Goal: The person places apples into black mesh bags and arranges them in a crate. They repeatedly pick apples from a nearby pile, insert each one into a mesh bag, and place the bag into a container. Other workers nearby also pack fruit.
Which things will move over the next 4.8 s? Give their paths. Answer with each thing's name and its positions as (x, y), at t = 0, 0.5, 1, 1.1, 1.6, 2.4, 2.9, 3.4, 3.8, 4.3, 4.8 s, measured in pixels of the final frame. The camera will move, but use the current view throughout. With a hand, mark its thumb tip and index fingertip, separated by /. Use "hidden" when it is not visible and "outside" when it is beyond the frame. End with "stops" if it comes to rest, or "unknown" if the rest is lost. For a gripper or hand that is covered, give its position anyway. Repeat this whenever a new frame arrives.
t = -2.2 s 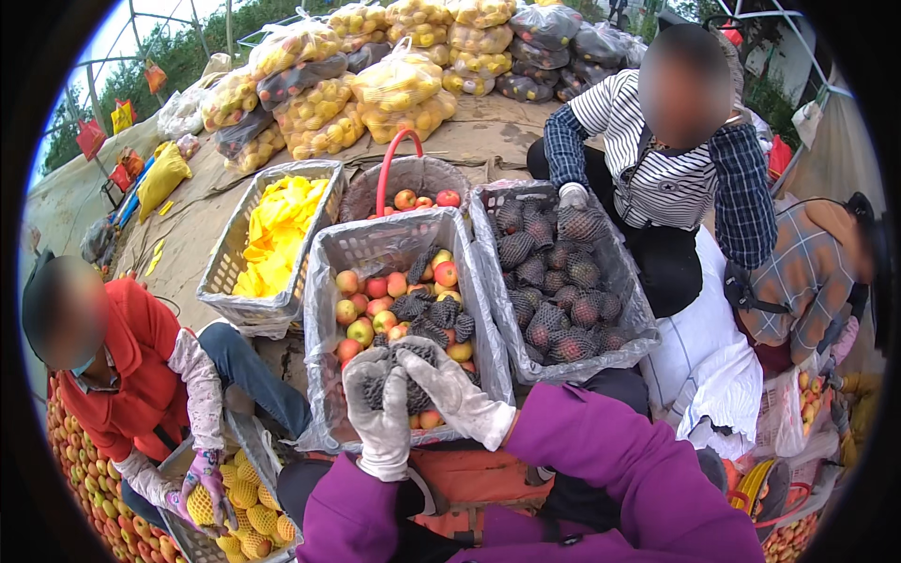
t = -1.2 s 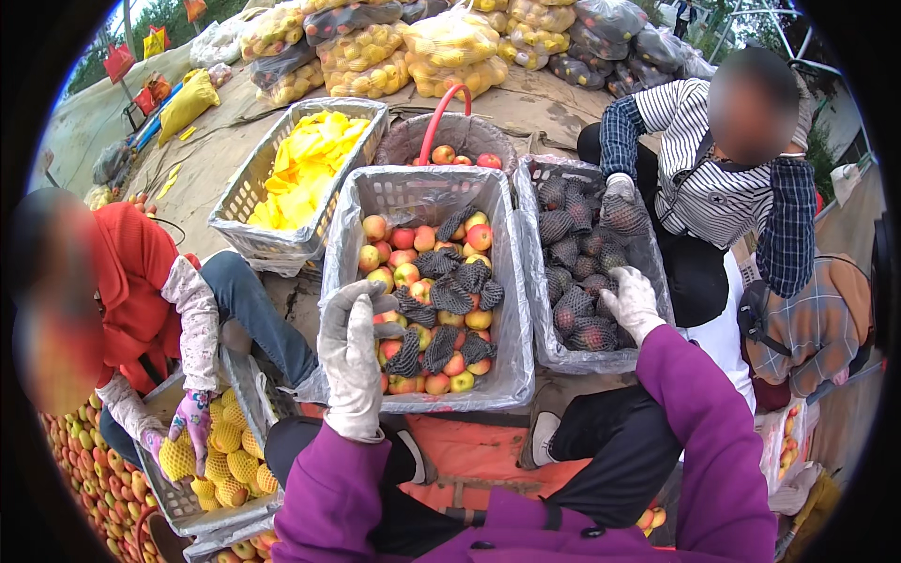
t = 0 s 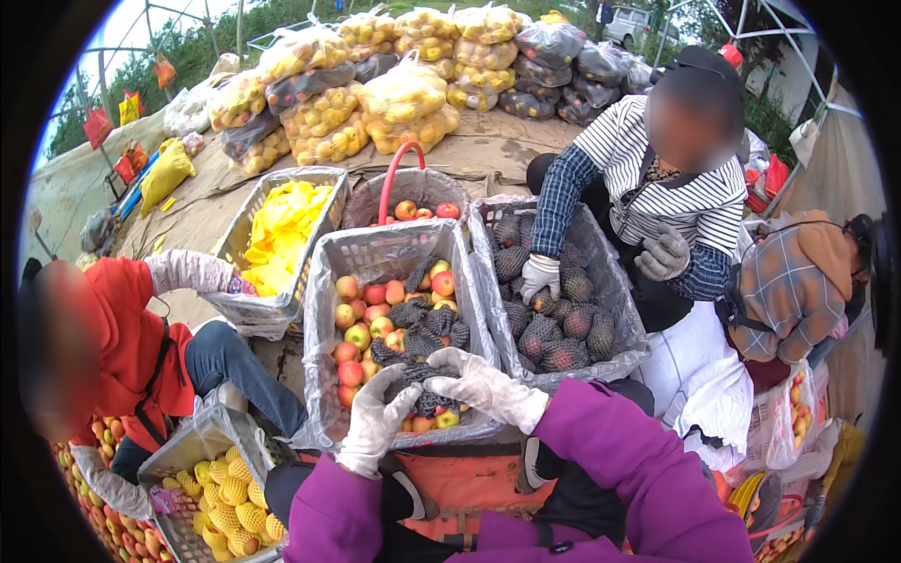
black mesh sleeve: (420, 384) (432, 384) (438, 379) (429, 385) (436, 415) (319, 383) (310, 345) (319, 346) (328, 345) (309, 355) (349, 358)
left hand: (417, 389)/(410, 372) (414, 395)/(409, 383) (404, 384)/(404, 376) (397, 379)/(399, 370) (417, 431)/(446, 405) (334, 388)/(342, 356) (336, 363)/(340, 339) (354, 377)/(353, 346) (345, 377)/(343, 352) (345, 376)/(343, 336) (351, 379)/(354, 342)
right hand: (430, 383)/(427, 367) (440, 388)/(425, 375) (447, 374)/(448, 365) (442, 383)/(435, 372) (457, 375)/(434, 371) (407, 368)/(406, 370) (438, 415)/(444, 392) (439, 418)/(447, 387) (437, 418)/(447, 391) (441, 336)/(417, 337) (454, 337)/(407, 338)

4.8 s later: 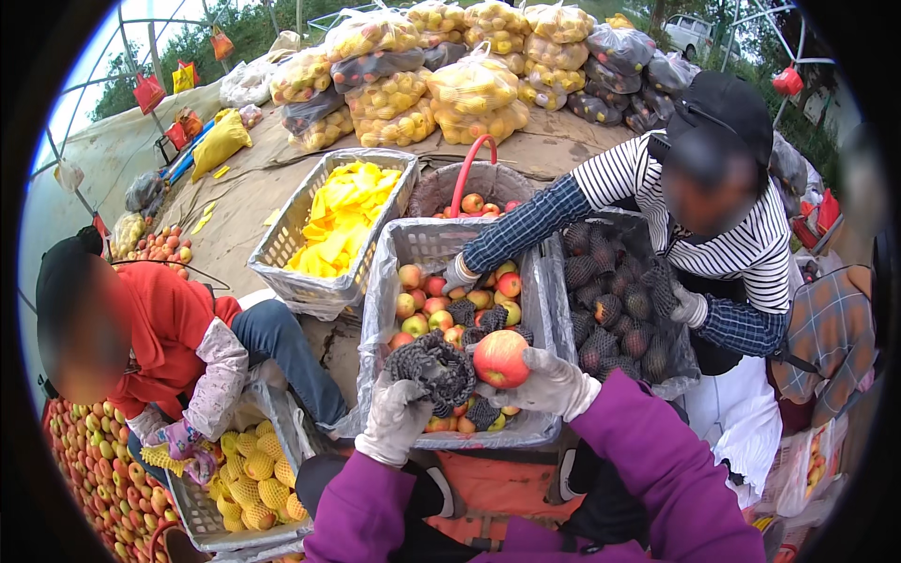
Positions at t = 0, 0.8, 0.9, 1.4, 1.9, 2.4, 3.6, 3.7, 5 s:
black mesh sleeve: (432, 370) (424, 364) (437, 362) (467, 371) (472, 382) (460, 370) (468, 383) (467, 381) (473, 377)
large red-yellow apple: (501, 359) (493, 350) (474, 364) (447, 388) (452, 406) (451, 383) (468, 383) stops
left hand: (419, 383)/(425, 345) (405, 354)/(419, 333) (420, 359)/(440, 335) (422, 394)/(451, 352) (444, 429)/(466, 367) (470, 395)/(444, 351) (445, 379)/(465, 354) (460, 384)/(469, 357) (491, 389)/(458, 358)
right hand: (532, 353)/(478, 345) (488, 385)/(485, 319) (467, 394)/(477, 327) (485, 374)/(459, 375) (489, 379)/(487, 359) (497, 384)/(501, 376) (477, 371)/(476, 345) (476, 372)/(476, 345) (493, 353)/(477, 341)

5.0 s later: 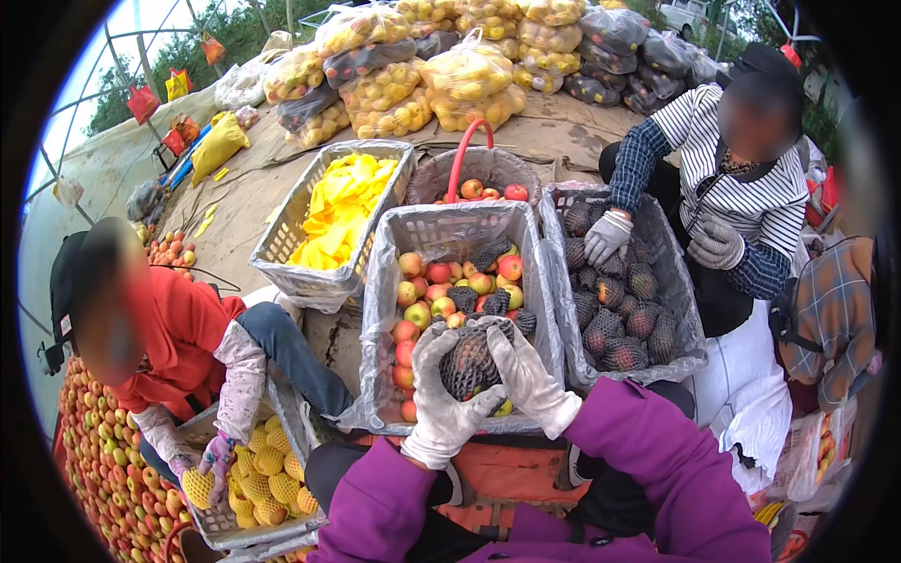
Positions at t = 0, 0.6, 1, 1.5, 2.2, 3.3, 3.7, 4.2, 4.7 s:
black mesh sleeve: (472, 362) (473, 361) (455, 366) (453, 372) (612, 326) hidden hidden hidden hidden
large red-yellow apple: (472, 366) (472, 364) (454, 368) (453, 372) (612, 326) hidden hidden hidden hidden
black mesh sleeve: hidden hidden hidden hidden (492, 401) (464, 368) (474, 377) (489, 393) (479, 415)
left hand: (491, 373)/(454, 342) (438, 352)/(444, 335) (412, 351)/(421, 340) (411, 362)/(427, 352) (438, 349)/(442, 336) (398, 344)/(407, 337) (467, 363)/(470, 345) (469, 367)/(486, 353) (475, 378)/(479, 359)
right hand: (492, 336)/(475, 324) (486, 356)/(476, 329) (469, 341)/(457, 327) (454, 377)/(460, 338) (624, 298)/(641, 291) (481, 365)/(481, 360) (494, 361)/(488, 345) (501, 388)/(484, 375) (482, 382)/(471, 363)

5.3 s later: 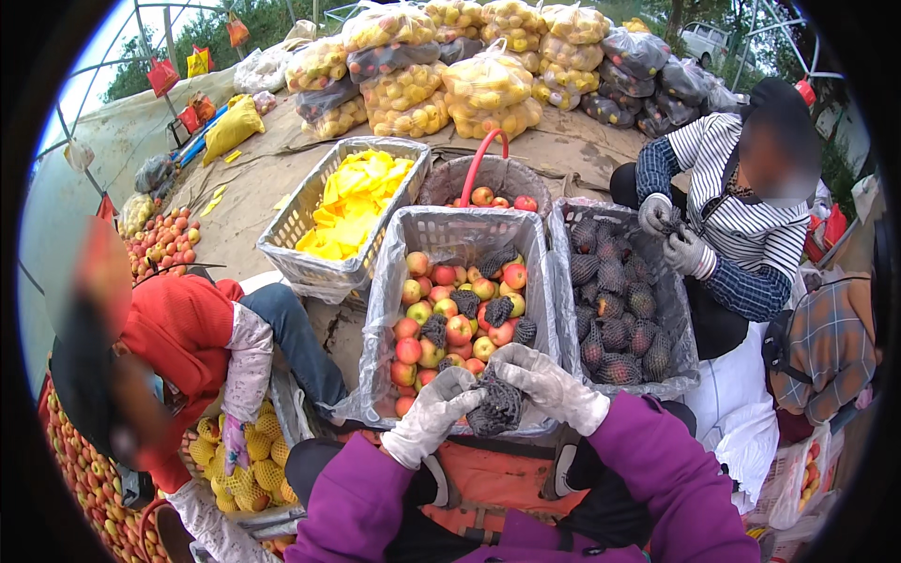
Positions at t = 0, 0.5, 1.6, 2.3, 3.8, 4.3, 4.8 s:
black mesh sleeve: (494, 403) (495, 407) (407, 377) (387, 366) (435, 362) (465, 366) (462, 370)
red apple: hidden hidden (413, 351) (434, 367) (435, 369) (459, 370) (457, 376)
left hand: (476, 396)/(472, 390) (455, 408)/(482, 390) (468, 403)/(486, 387) (432, 357)/(442, 337) (423, 365)/(416, 333) (426, 357)/(459, 343) (487, 397)/(444, 343)
right hand: (501, 369)/(493, 369) (499, 389)/(488, 387) (417, 367)/(405, 334) (444, 384)/(438, 337) (460, 421)/(451, 394) (480, 357)/(466, 340) (472, 363)/(466, 350)

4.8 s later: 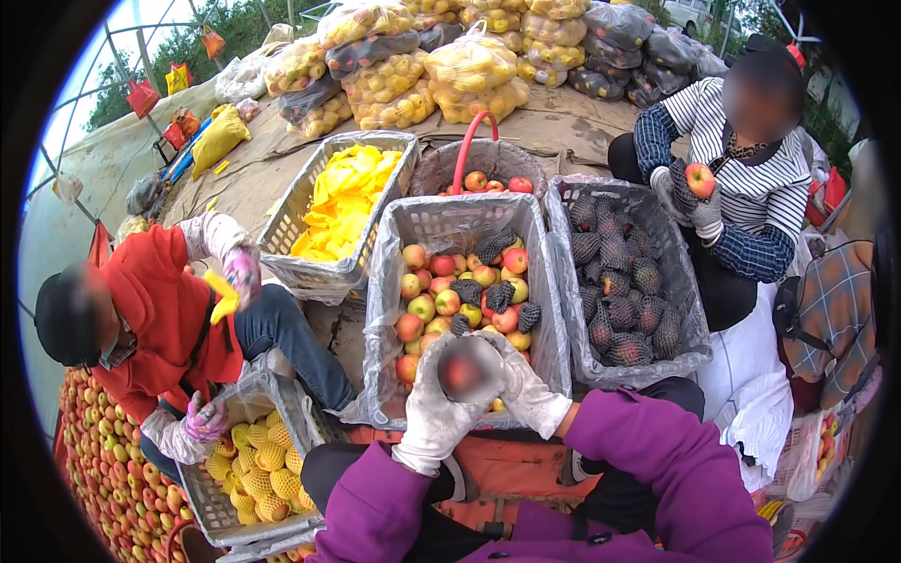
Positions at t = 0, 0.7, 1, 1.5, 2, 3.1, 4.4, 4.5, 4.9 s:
black mesh sleeve: hidden hidden hidden hidden hidden (443, 380) (475, 360) (481, 370) (483, 384)
left hand: (495, 392)/(446, 339) (441, 362)/(447, 348) (433, 359)/(440, 349) (441, 348)/(440, 353) (452, 340)/(449, 348) (371, 328)/(376, 316) (470, 362)/(475, 343) stops
right hand: (477, 357)/(470, 343) (478, 349)/(473, 339) (486, 335)/(468, 331) (479, 371)/(475, 348) (478, 388)/(480, 338) (582, 314)/(581, 298) (492, 354)/(476, 337) (492, 359)/(477, 342) (489, 364)/(483, 347)

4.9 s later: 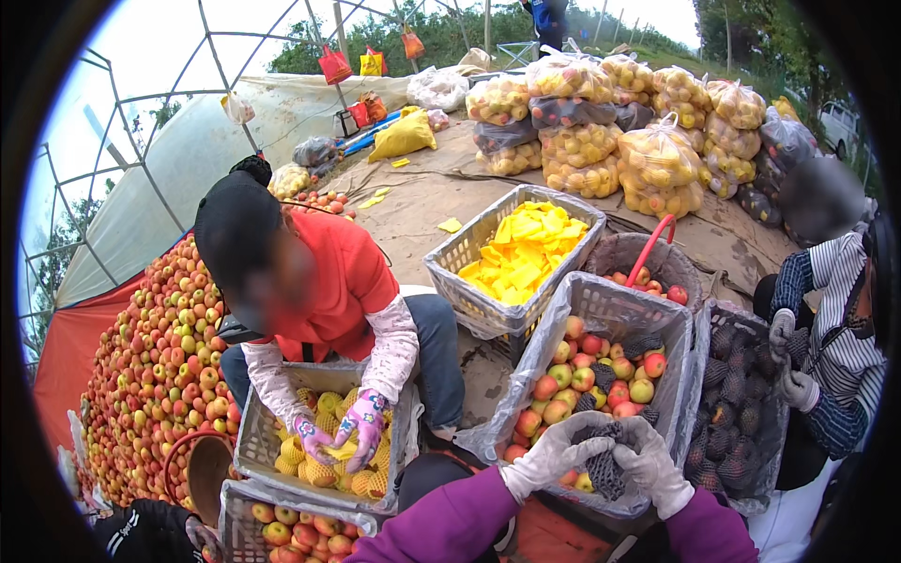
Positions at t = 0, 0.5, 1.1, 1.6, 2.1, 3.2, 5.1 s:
black mesh sleeve: (605, 459) (628, 450) (618, 465) (617, 451) (621, 454) (611, 429) (616, 451)
left hand: (602, 442)/(607, 423) (601, 441)/(603, 426) (597, 457)/(601, 434) (589, 444)/(597, 423) (600, 451)/(603, 433) (584, 424)/(574, 417) (581, 447)/(611, 434)
right hand: (613, 446)/(614, 430) (625, 440)/(634, 427) (610, 445)/(622, 434) (631, 423)/(625, 422) (625, 426)/(629, 416) (629, 432)/(609, 416) (615, 442)/(602, 423)

